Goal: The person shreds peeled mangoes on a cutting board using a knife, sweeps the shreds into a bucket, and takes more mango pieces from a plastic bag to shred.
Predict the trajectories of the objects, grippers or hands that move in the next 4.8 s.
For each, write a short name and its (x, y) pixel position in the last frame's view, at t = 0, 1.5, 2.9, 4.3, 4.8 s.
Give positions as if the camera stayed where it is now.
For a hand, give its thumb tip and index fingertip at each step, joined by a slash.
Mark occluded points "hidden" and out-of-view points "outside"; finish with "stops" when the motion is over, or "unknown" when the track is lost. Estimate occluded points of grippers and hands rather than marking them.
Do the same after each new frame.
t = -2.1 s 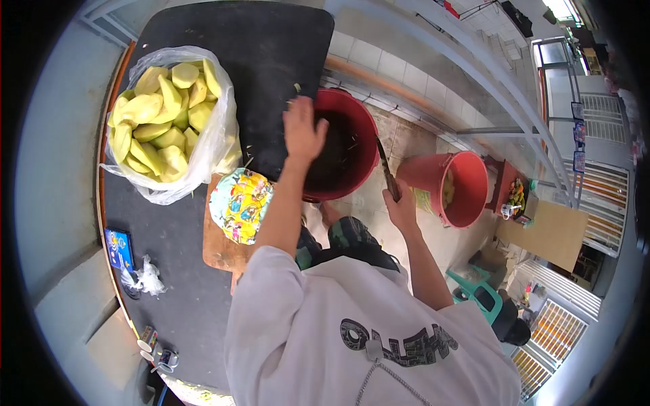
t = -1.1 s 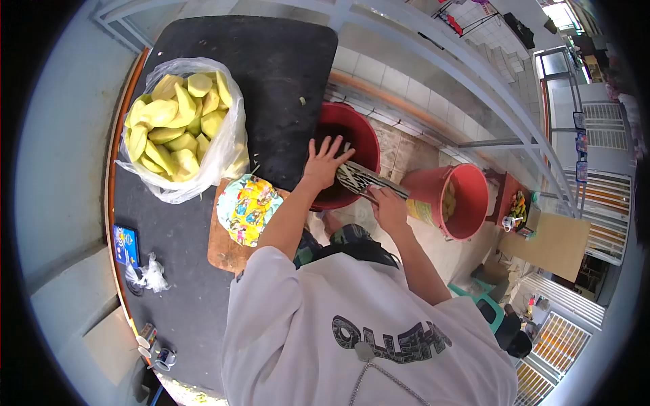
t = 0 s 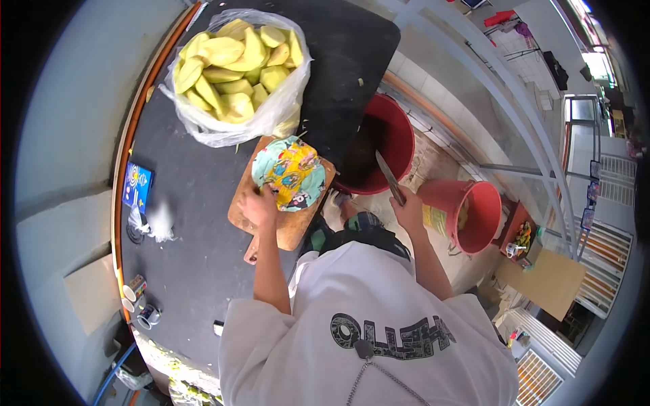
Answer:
wide-bladed knife with wooden handle: (389, 176) (391, 156) (393, 157) (294, 194) (296, 192)
round colorful cloth pad: (288, 174) (248, 198) (296, 179) (290, 183) (290, 183)
peeled mango piece: (208, 93) (208, 93) (208, 93) (205, 93) (217, 112)
left hand: (265, 187)/(253, 186) (234, 205)/(234, 202) (292, 194)/(286, 197) (210, 100)/(201, 99) (198, 136)/(194, 121)
right hand: (392, 198)/(397, 185) (390, 172)/(388, 180) (392, 170)/(392, 176) (306, 213)/(315, 198) (307, 214)/(314, 202)

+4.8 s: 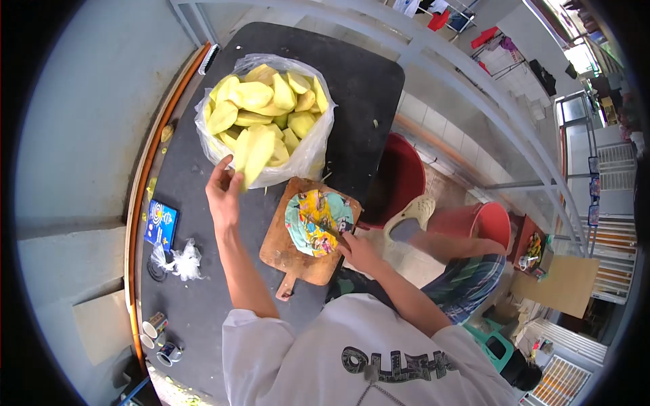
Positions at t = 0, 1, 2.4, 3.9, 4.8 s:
peeled mango piece: (254, 154) (314, 221) (322, 219) (324, 211) (326, 209)
left hand: (240, 177)/(233, 162) (315, 224)/(309, 221) (330, 230)/(316, 217) stops
right hand: (340, 249)/(345, 238) (350, 241)/(356, 238) (353, 245)/(364, 238) (363, 251)/(367, 241) (359, 245)/(359, 235)

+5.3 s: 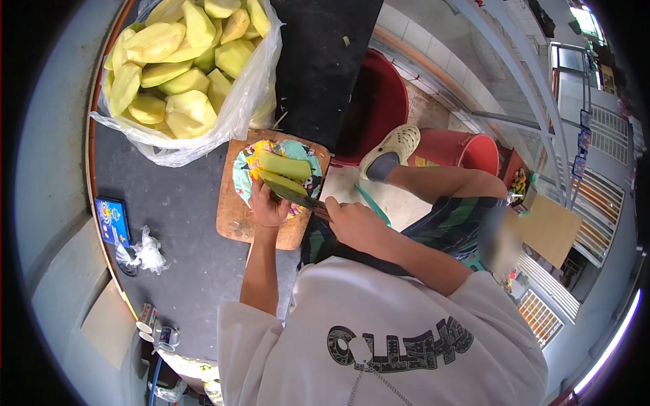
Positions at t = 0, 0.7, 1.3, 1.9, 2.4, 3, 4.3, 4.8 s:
wide-bladed knife with wooden handle: (298, 199) (297, 199) (299, 203) (295, 194) (298, 197) (297, 200) (293, 189) (312, 155)
left hand: (294, 197)/(273, 176) (289, 193)/(273, 176) (291, 194)/(271, 176) (289, 195)/(270, 181) (286, 193)/(269, 181) (287, 193)/(269, 176) (295, 200)/(276, 189) (310, 190)/(293, 179)
right hand: (334, 224)/(338, 212) (334, 225)/(338, 213) (337, 228)/(340, 215) (328, 214)/(328, 202) (337, 221)/(337, 209) (331, 228)/(336, 215) (315, 201)/(312, 184) (331, 188)/(333, 174)

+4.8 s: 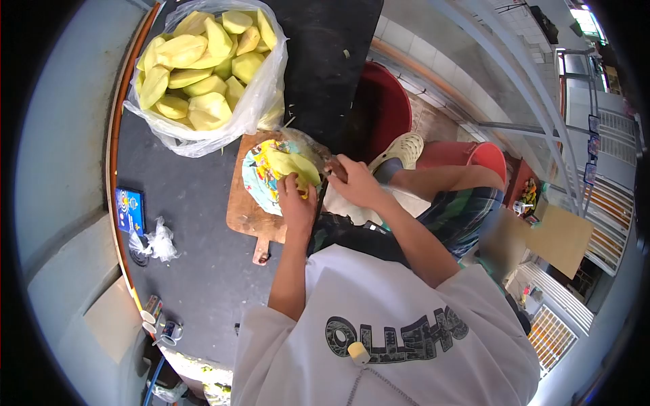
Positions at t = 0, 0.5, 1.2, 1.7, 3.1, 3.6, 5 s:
wide-bladed knife with wooden handle: (313, 150) (338, 154) (340, 157) (340, 160) (298, 166) (293, 173) (291, 175)
peeled mango piece: (294, 168) (293, 167) (292, 167) (292, 167) (287, 176) (287, 179) (282, 179)
left hand: (311, 184)/(296, 173) (325, 186)/(313, 153) (319, 186)/(302, 152) (318, 180)/(300, 153) (298, 194)/(294, 183) (295, 195)/(294, 183) (297, 190)/(297, 181)
right hand: (330, 180)/(332, 168) (350, 182)/(355, 173) (352, 186)/(358, 177) (351, 187)/(356, 178) (316, 190)/(323, 179) (317, 196)/(319, 189) (318, 195)/(320, 188)

